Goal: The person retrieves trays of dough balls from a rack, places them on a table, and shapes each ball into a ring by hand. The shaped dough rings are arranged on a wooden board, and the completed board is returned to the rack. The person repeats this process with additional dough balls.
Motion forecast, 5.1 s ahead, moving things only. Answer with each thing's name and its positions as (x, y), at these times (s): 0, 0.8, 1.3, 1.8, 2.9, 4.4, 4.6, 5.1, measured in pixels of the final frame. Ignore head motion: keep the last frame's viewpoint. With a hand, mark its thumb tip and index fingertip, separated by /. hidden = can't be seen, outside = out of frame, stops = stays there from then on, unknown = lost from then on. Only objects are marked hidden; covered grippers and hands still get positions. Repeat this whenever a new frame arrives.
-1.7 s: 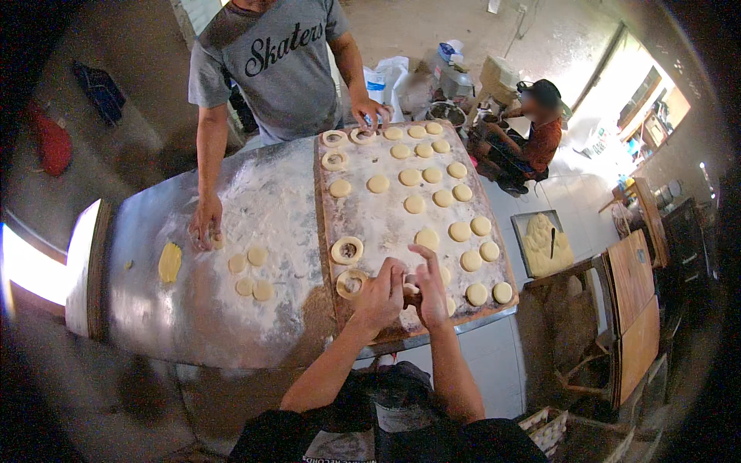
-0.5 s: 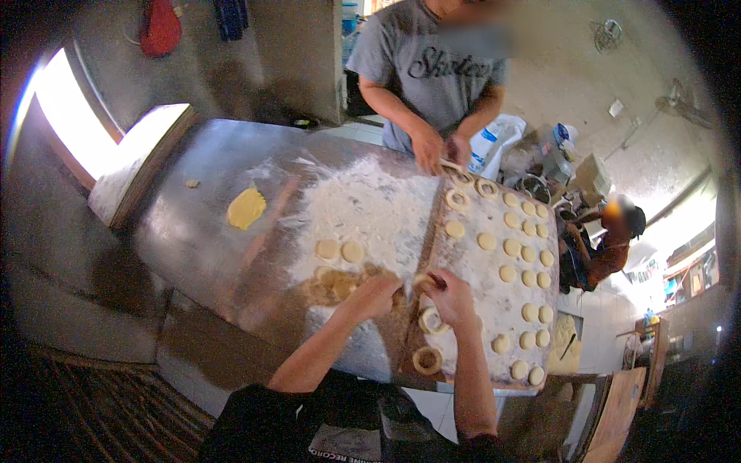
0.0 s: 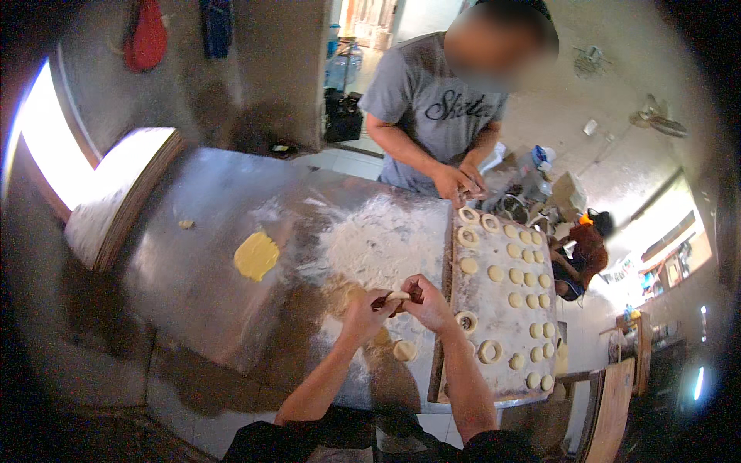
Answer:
pale dough ring: (397, 296) (412, 319) (488, 355) (516, 366) hidden (487, 377) stops
pale dough ring: hidden hidden hidden hidden (539, 372) (395, 295) (413, 310) (522, 335)
left hand: (393, 306)/(390, 296) (419, 311)/(415, 310) (489, 350)/(492, 344) (523, 364)/(516, 352) (522, 367)/(524, 358) (382, 296)/(386, 272) (399, 304)/(405, 293) (499, 318)/(496, 316)
right hand: (401, 304)/(405, 290) (432, 313)/(432, 291) (499, 352)/(500, 338) (535, 365)/(525, 352) (528, 371)/(536, 367) (405, 294)/(397, 277) (432, 297)/(425, 281) (521, 315)/(507, 305)

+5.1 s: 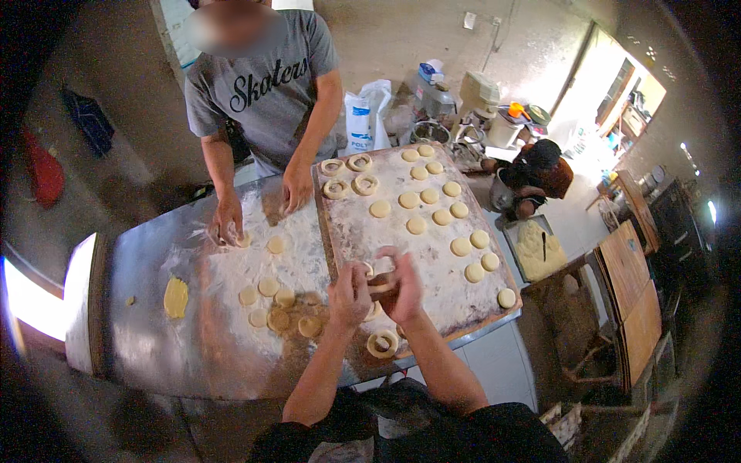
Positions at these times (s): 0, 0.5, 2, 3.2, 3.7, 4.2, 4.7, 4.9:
pale dough ring: (380, 284) (418, 266) hidden (395, 268) stops
pale dough ring: hidden hidden (444, 264) (244, 303) (312, 311) (440, 289) (458, 320) (458, 320)
left hand: (361, 270)/(361, 268) (403, 252)/(399, 246) (421, 259)/(412, 238) (241, 301)/(238, 287) (303, 302)/(300, 292) (440, 286)/(441, 279) (455, 290)/(442, 265) (450, 311)/(442, 283)
right hand: (382, 258)/(368, 251) (427, 241)/(407, 231) (436, 268)/(440, 258) (249, 288)/(248, 271) (325, 283)/(315, 269) (464, 285)/(451, 266) (463, 293)/(484, 273) (458, 307)/(474, 279)

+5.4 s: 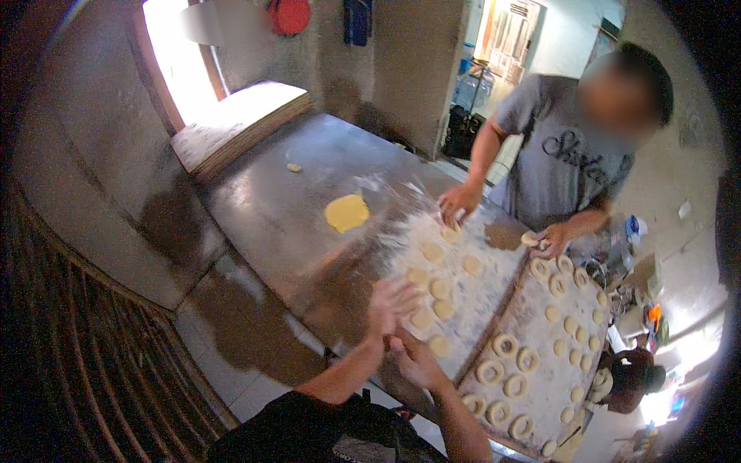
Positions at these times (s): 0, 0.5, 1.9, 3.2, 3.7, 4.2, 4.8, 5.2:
left hand: (394, 289)/(405, 279) (246, 230)/(249, 230) (253, 232)/(253, 230) (249, 228)/(251, 229) (291, 228)/(294, 227) (406, 274)/(412, 256) (434, 234)/(436, 241) (448, 224)/(450, 233)
right hand: (397, 337)/(399, 315) (315, 219)/(332, 205) (308, 199)/(324, 181) (269, 241)/(268, 218) (342, 280)/(351, 273) (432, 267)/(438, 253) (447, 241)/(440, 232) (454, 236)/(440, 230)

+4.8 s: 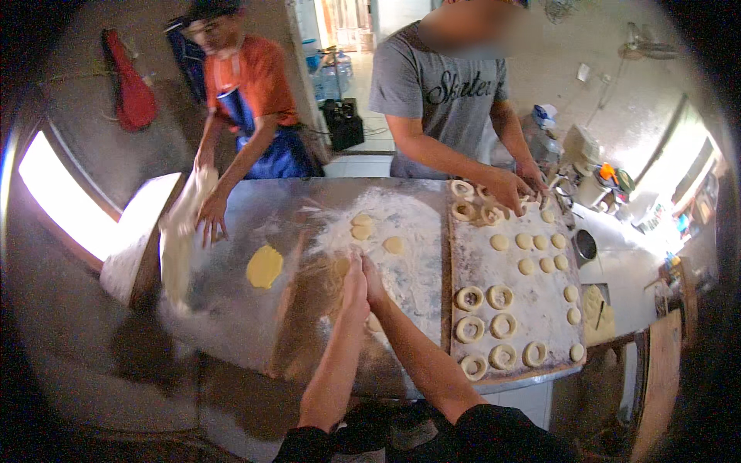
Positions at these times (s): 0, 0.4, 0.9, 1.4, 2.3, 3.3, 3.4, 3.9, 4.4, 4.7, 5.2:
pale dough ring: hidden hidden hidden hidden (539, 304) (369, 285) (364, 288) (370, 291) (461, 314) (524, 307) (544, 310)
left hand: (346, 254)/(354, 256) (354, 237)/(364, 241) (358, 239)/(362, 243) (483, 248)/(480, 237) (415, 345)/(411, 333) (359, 296)/(355, 289) (359, 293)/(354, 284) (361, 296)/(355, 275) (444, 293)/(445, 287) (526, 301)/(526, 291) (554, 287)/(542, 269)
right hand: (360, 255)/(352, 248) (364, 247)/(352, 245) (352, 234)/(344, 230) (522, 326)/(532, 316) (530, 310)/(533, 299) (363, 285)/(370, 277) (363, 292)/(370, 283) (374, 287)/(364, 278) (467, 291)/(463, 277) (527, 308)/(531, 289) (558, 289)/(562, 280)

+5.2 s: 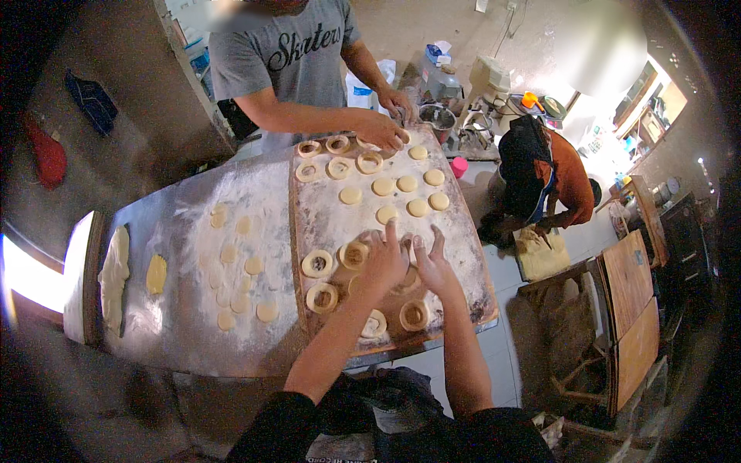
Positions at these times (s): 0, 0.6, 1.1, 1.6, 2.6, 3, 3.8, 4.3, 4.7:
pale dough ring: hidden hidden (234, 309) (213, 299) (433, 310) (463, 307) (450, 313) (442, 317) (442, 317)
left hand: (408, 247)/(390, 227) (318, 297)/(304, 276) (221, 322)/(218, 311) (202, 301)/(195, 287) (426, 296)/(426, 286) (470, 293)/(462, 285) (392, 319)/(392, 290) (222, 330)/(221, 327) (226, 323)/(227, 316)
right hand: (417, 249)/(430, 234) (332, 296)/(332, 280) (222, 314)/(235, 301) (203, 300)/(206, 281) (427, 299)/(433, 280) (471, 290)/(478, 273) (411, 314)/(428, 291) (232, 321)/(237, 310) (229, 324)/(234, 303)

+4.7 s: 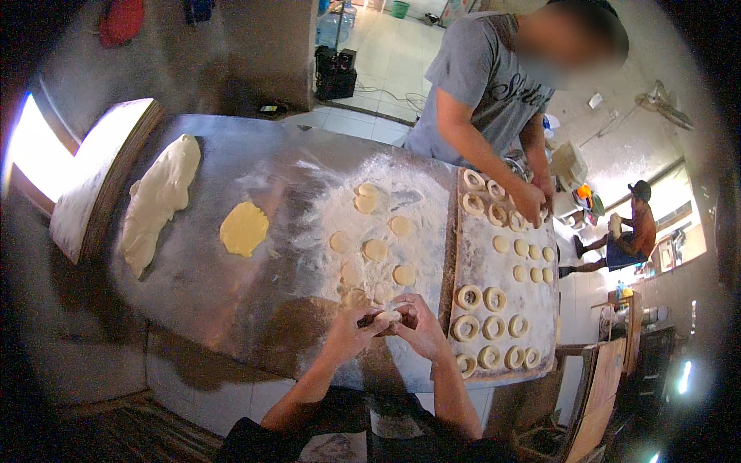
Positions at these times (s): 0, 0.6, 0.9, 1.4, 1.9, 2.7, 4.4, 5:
pale dough ring: (388, 316) (413, 312) (474, 313) (546, 349) (532, 350) (543, 349) stops
pale dough ring: hidden hidden hidden hidden hidden hidden (451, 303) (554, 326)
left hand: (385, 324)/(378, 313) (426, 305)/(427, 288) (496, 311)/(494, 300) (570, 334)/(567, 327) (562, 337)/(562, 319) (536, 345)/(552, 328) (448, 289)/(442, 283) (551, 313)/(550, 307)
right hand: (391, 326)/(398, 303) (447, 294)/(442, 272) (524, 306)/(510, 285) (574, 341)/(576, 328) (561, 345)/(572, 341) (551, 345)/(574, 334) (479, 288)/(465, 274) (567, 312)/(557, 306)

